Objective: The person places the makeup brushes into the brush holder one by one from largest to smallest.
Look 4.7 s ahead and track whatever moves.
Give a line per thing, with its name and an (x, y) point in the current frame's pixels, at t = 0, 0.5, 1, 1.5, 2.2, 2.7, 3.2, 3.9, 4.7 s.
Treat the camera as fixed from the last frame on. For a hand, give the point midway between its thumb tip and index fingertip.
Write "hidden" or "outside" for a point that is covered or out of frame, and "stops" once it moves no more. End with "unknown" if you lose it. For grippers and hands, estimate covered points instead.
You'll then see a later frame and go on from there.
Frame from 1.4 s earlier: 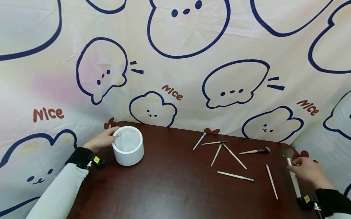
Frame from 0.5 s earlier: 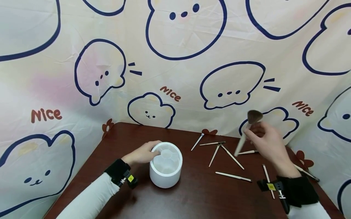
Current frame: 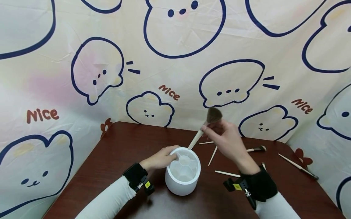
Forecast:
white round brush holder: (183, 172) (187, 172) (188, 173) stops
large fluffy powder brush: (202, 129) (193, 143) (188, 146) (184, 147) stops
medium brush with round tan head: (253, 150) (253, 150) (253, 150) (253, 150) (249, 149) (251, 155) (250, 147) (215, 124) (197, 148)
left hand: (187, 154) (192, 153) (192, 149) (193, 151) stops
right hand: (210, 128) (197, 145) (193, 148) (225, 130) (259, 145) (258, 151) (254, 140) (219, 124) (200, 152)

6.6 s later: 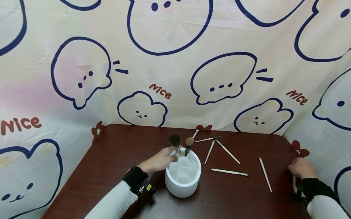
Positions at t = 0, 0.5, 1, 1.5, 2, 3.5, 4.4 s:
medium brush with dark flat head: hidden (288, 157) (239, 129) (201, 146) (193, 153) stops
slim cream blending brush: (228, 151) (228, 151) (228, 151) (228, 151) (228, 151) (229, 151) (210, 137)

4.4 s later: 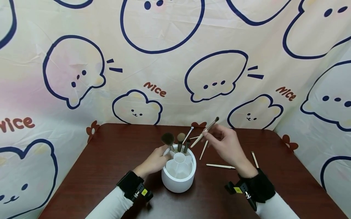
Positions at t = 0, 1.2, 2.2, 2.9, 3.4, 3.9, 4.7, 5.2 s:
slim cream blending brush: (205, 133) (189, 147) stops
slim cream brush with brown tip: (223, 166) (223, 166) (231, 176) (222, 159) (201, 151) (196, 154) (191, 153) (191, 153)
right hand: (210, 134) (220, 157) (235, 165) (226, 149) (210, 148) (199, 157) (216, 142) (213, 148)

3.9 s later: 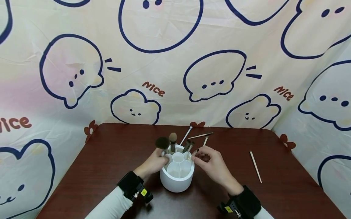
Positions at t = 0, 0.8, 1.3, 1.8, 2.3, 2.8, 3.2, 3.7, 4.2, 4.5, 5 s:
slim cream brush with brown tip: (195, 154) (187, 151) stops
slim cream brush with gray tip: (206, 141) (206, 141) (203, 149) (211, 151) (209, 138) (198, 152) (191, 154) (188, 154) stops
slim cream brush with small tip: (256, 167) (256, 167) (256, 167) (256, 167) (256, 167) (256, 167) (256, 167) (255, 166) (255, 165) (246, 157) (206, 134)
left hand: (175, 152) (176, 152) (176, 153) (176, 153) (175, 152) (171, 153) (168, 155) (170, 154) (171, 154) (171, 154) (169, 157)
right hand: (198, 157) (215, 141) (212, 148) (217, 147) (219, 138) (199, 155) (193, 158) (240, 144) (258, 159) (248, 151) (215, 131)

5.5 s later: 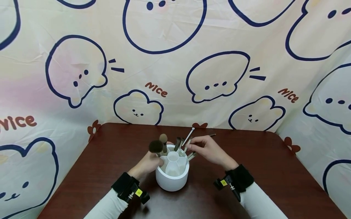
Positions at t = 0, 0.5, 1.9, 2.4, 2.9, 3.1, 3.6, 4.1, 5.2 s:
slim cream brush with small tip: (186, 147) (184, 145) (178, 142) stops
thin detail brush with dark tip: (212, 135) (212, 135) (219, 153) (203, 141) (193, 150) (187, 154) (180, 163) stops
small pale lavender brush: (189, 136) (189, 136) (189, 136) (189, 136) (189, 136) (189, 136) (189, 136) (187, 136) (211, 135)
right hand: (193, 146) (195, 145) (223, 145) (216, 138) (206, 150) (195, 158) (197, 159) (197, 134) (215, 132)

